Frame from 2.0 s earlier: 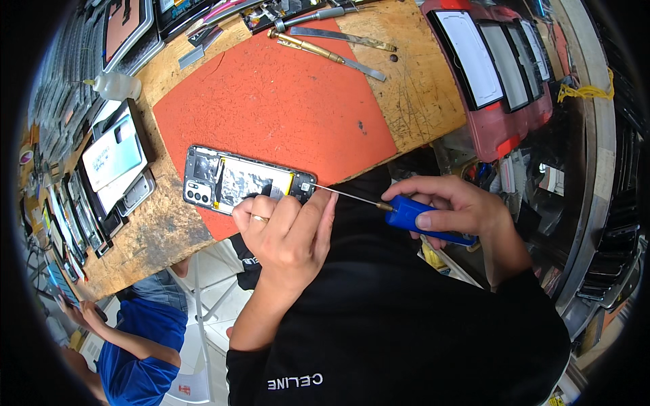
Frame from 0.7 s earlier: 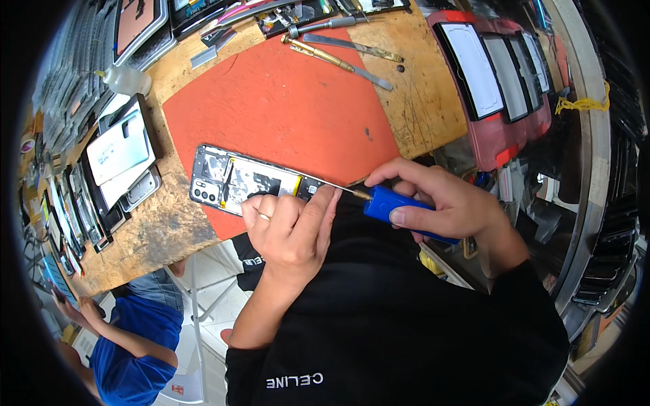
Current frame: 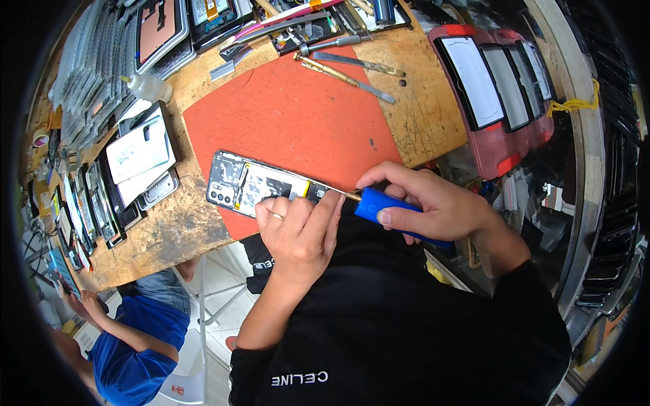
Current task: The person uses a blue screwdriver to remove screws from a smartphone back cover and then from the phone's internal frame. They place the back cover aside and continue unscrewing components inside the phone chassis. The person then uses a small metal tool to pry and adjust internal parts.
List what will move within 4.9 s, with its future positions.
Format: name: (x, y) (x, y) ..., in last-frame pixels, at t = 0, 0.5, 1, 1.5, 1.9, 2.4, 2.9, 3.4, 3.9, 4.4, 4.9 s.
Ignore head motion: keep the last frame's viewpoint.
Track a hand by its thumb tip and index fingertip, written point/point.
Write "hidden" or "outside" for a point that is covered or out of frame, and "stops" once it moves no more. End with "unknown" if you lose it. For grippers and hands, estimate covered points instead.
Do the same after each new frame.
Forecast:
blue electric screwdriver: (384, 208) (370, 201) (359, 190) (338, 180) (328, 170) (323, 171) (327, 169) (403, 268) (425, 221) (424, 219) (425, 205)
left hand: (333, 202)/(332, 194) (330, 212)/(329, 201) (286, 185)/(280, 174) (291, 188)/(282, 174) (302, 213)/(297, 199) (304, 214)/(296, 207) (297, 202)/(291, 199) (295, 303)/(293, 301) (302, 257)/(300, 245) (329, 224)/(329, 212) (324, 220)/(322, 210)
right hand: (381, 221)/(362, 188) (369, 215)/(351, 184) (352, 205)/(338, 173) (331, 195)/(319, 164) (319, 182)/(305, 154) (321, 185)/(301, 160) (317, 177)/(300, 152) (416, 285)/(363, 261) (429, 241)/(400, 205) (427, 231)/(402, 204) (427, 223)/(403, 189)

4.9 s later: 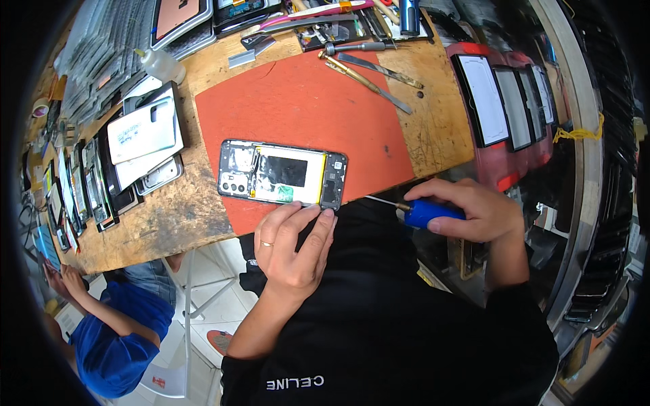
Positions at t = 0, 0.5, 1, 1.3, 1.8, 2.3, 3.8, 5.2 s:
blue electric screwdriver: (430, 214) (428, 228) (431, 223) (433, 226) (427, 222) (427, 217) (445, 190) (432, 220)
left hand: (328, 222)/(328, 212) (336, 221)/(337, 212) (342, 210)/(343, 201) (345, 209)/(346, 198) (345, 207)/(345, 200) (347, 200)/(347, 195) (346, 193)/(344, 180) (330, 219)/(322, 221)
right hand: (430, 232)/(409, 197) (431, 243)/(408, 213) (431, 236)/(410, 206) (432, 239)/(411, 207) (429, 235)/(408, 205) (428, 230)/(406, 198) (443, 206)/(419, 169) (433, 237)/(405, 204)

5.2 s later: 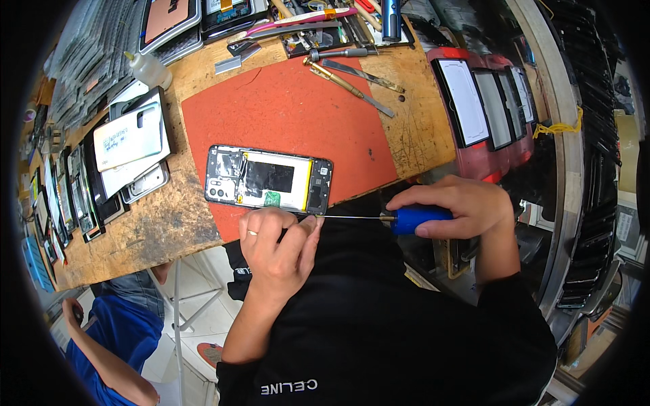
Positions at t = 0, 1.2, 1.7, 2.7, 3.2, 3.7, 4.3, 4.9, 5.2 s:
blue electric screwdriver: (417, 220) (385, 221) (368, 224) (321, 221) (333, 250) (347, 194) (338, 188) (317, 179) (321, 176)
left hand: (317, 223)/(309, 225) (293, 218)/(286, 221) (281, 216)/(272, 218) (242, 208)/(232, 213) (236, 253)/(223, 248) (207, 231)/(203, 232) (197, 221)/(196, 211) (198, 212)/(192, 199) (200, 212)/(195, 212)
right hand: (420, 237)/(390, 205) (385, 236)/(359, 202) (369, 243)/(342, 203) (322, 235)/(299, 196) (342, 270)/(301, 231) (349, 211)/(320, 177) (336, 203)/(313, 172) (310, 193)/(292, 160) (314, 190)/(296, 158)

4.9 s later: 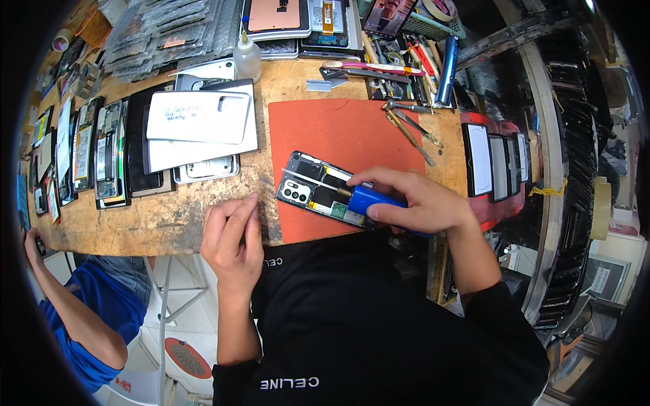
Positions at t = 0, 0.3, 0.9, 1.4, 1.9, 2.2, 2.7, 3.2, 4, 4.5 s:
blue electric screwdriver: (375, 203) (377, 202) (387, 204) (395, 216) (403, 266) (417, 281) (434, 239) (427, 301) (431, 299) (436, 254)
left hand: (251, 210)/(253, 196) (255, 211)/(252, 210) (251, 211)/(249, 209) (251, 214)/(240, 223) (309, 248)/(310, 243) (306, 274)/(307, 271) (226, 245)/(221, 248) (317, 330)/(308, 329) (335, 321)/(334, 324) (336, 262)/(337, 265)
right hand: (369, 213)/(353, 183) (371, 211)/(355, 182) (381, 213)/(367, 182) (391, 224)/(377, 197) (401, 282)/(375, 250) (420, 297)/(392, 265) (432, 252)/(417, 220) (433, 310)/(404, 292) (437, 308)/(410, 292) (436, 266)/(418, 238)

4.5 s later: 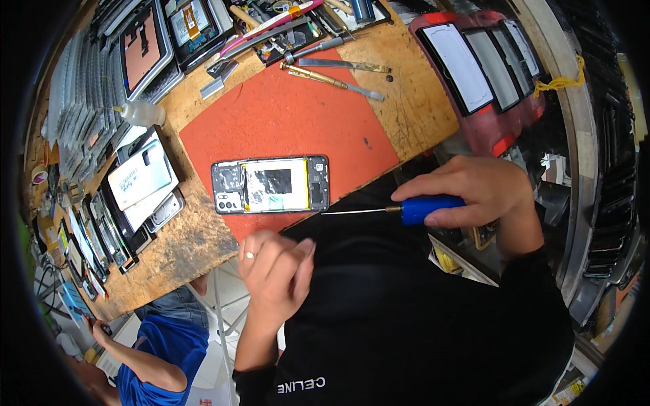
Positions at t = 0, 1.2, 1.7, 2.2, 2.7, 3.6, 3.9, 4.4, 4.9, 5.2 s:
blue electric screwdriver: (428, 210) (412, 204) (400, 197) (382, 197) (354, 204) (353, 215) (339, 220) (339, 210) (399, 215) (414, 216)
left hand: (311, 250)/(306, 255) (301, 222)/(294, 226) (212, 241)/(209, 236) (200, 254)/(210, 263) (206, 247)/(208, 251) (202, 242)/(199, 245) (254, 213)/(248, 212) (246, 216)/(240, 213) (187, 247)/(195, 245) (321, 204)/(320, 197)
right hand: (430, 225)/(398, 196) (414, 219)/(381, 188) (403, 214)/(370, 185) (385, 218)/(352, 187) (355, 221)/(326, 190) (354, 234)/(326, 198) (339, 236)/(314, 203) (338, 227)/(316, 191) (396, 230)/(373, 196) (408, 229)/(389, 197)

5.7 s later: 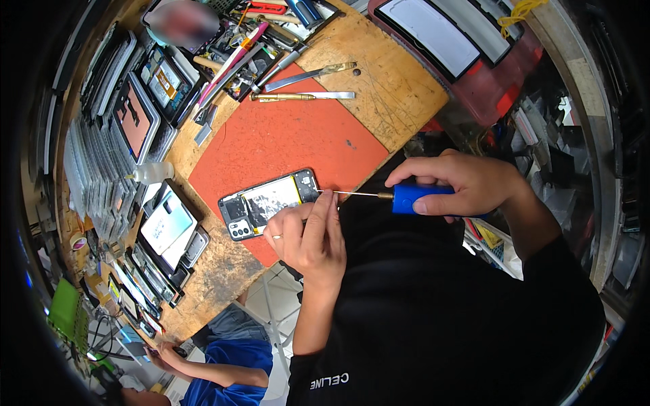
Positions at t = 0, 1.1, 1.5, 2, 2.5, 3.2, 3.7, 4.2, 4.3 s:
blue electric screwdriver: (418, 199) (412, 177) (411, 170) (378, 167) (312, 179) (358, 233) outside (250, 16) (250, 16)
brass-handled small metal tool: (297, 96) (297, 96) (297, 96) (297, 96) (297, 96) (297, 96) (297, 96) (259, 104) (263, 110)
left hand: (330, 199)/(326, 191) (327, 176)/(320, 169) (327, 173)/(320, 166) (298, 222)/(297, 226) (299, 202)/(292, 202) (216, 303)/(214, 302) (212, 267)/(209, 258) (154, 272)/(144, 273) (161, 277)/(149, 279)
right hand: (417, 213)/(393, 187) (413, 190)/(386, 162) (410, 183)/(384, 155) (382, 181)/(359, 157) (325, 189)/(309, 169) (368, 243)/(321, 220) (249, 19)/outside (275, 107)/(270, 95) (279, 118)/(265, 104)

